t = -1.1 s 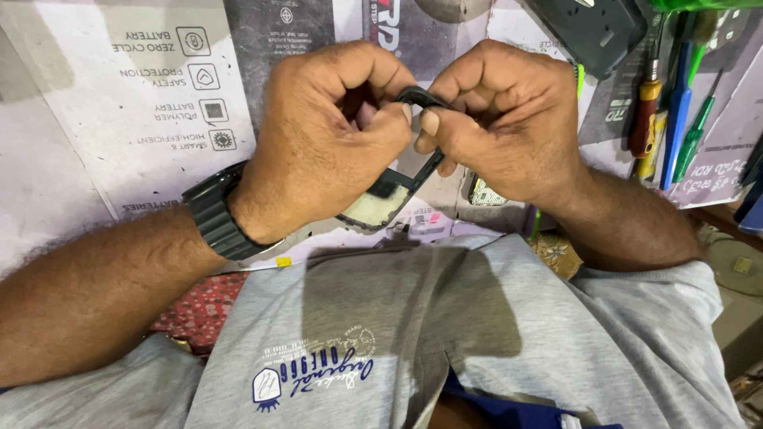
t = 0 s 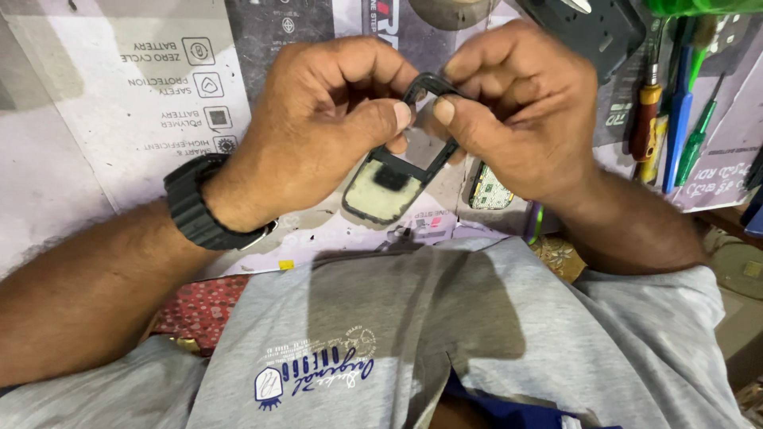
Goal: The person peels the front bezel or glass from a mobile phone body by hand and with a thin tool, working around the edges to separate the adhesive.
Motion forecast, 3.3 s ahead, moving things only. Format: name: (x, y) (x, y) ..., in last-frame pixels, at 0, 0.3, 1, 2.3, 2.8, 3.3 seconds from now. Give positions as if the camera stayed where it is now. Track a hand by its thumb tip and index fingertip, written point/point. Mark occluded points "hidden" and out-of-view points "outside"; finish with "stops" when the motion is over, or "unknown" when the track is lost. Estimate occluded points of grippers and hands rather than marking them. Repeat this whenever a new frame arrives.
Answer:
black phone front bezel with keypad: (409, 153) (417, 126) (420, 110) (437, 110) stops
left hand: (399, 108)/(419, 98) (394, 88)/(405, 78) (406, 77)/(407, 55) (405, 87)/(417, 56) (408, 86)/(414, 67) (413, 87)/(420, 62)
right hand: (451, 103)/(460, 73) (418, 102)/(454, 55) (393, 143)/(419, 50) (414, 126)/(450, 62) (421, 122)/(447, 60) (412, 115)/(431, 59)

